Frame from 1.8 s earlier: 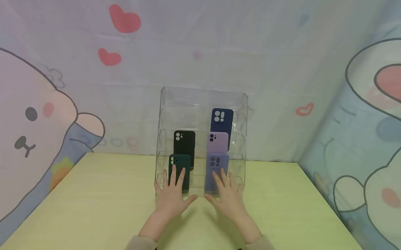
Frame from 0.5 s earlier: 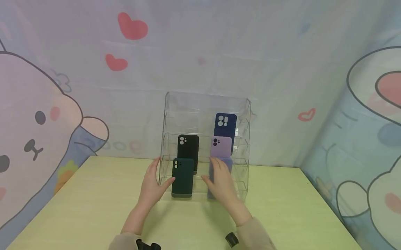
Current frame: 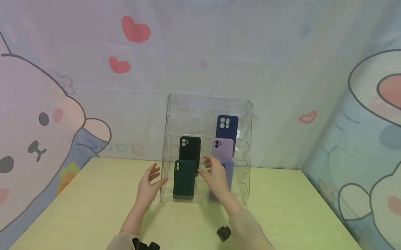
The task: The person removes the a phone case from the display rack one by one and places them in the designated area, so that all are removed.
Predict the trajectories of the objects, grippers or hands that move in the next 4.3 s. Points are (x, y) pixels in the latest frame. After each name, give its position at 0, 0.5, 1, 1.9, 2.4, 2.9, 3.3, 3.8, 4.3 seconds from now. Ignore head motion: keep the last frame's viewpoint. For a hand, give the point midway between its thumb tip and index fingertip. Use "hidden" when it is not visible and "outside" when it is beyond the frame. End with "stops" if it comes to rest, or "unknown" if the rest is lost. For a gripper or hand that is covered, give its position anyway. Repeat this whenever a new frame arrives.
dark green phone case: (184, 179) (184, 179) (185, 179) (187, 178) (181, 197) (174, 213) (166, 220) (158, 224) (156, 227)
left hand: (162, 167) (162, 171) (162, 173) (162, 175) stops
right hand: (200, 160) (194, 162) (193, 164) (196, 161) (191, 174) (184, 188) (178, 195) (171, 200) (169, 203)

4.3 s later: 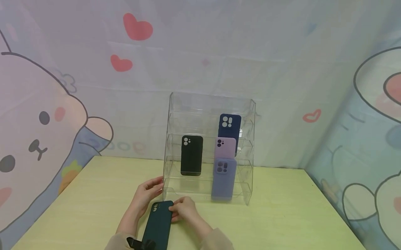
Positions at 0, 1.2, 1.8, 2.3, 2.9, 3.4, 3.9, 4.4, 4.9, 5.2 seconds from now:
right hand: (171, 202) (177, 194) (194, 158) (201, 141) stops

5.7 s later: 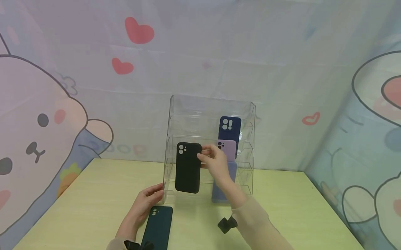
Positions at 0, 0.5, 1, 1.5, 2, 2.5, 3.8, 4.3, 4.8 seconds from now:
black phone case: (188, 167) (188, 184) (189, 198) (187, 216) (185, 227) (183, 231) stops
right hand: (198, 150) (199, 164) (200, 176) (197, 193) (195, 204) (192, 208) (195, 208) (204, 196) (221, 175)

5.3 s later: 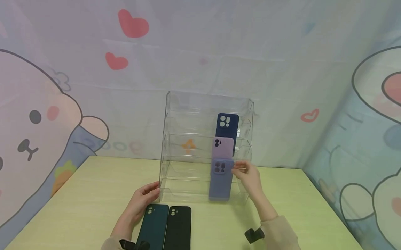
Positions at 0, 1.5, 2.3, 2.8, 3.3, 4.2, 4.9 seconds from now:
periwinkle phone case: (221, 179) (221, 179) (221, 181) (222, 181) (222, 179) (227, 174) (216, 191)

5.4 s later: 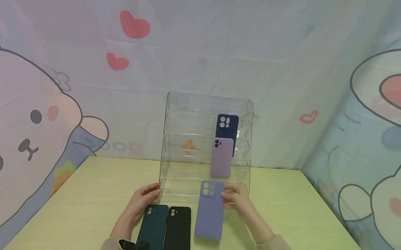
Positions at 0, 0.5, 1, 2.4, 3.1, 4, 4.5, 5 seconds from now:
periwinkle phone case: (210, 210) (206, 225) (205, 230) stops
right hand: (219, 187) (213, 201) (211, 205) (211, 208) (211, 209) (212, 207) (218, 197) (221, 184)

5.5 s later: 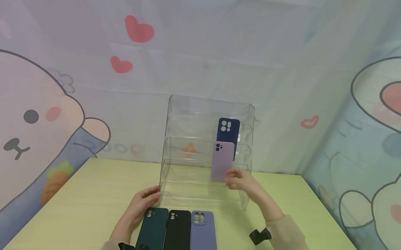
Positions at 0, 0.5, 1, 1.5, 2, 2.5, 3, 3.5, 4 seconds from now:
right hand: (223, 173) (230, 151) (229, 147) (228, 147) (228, 147) (229, 148) stops

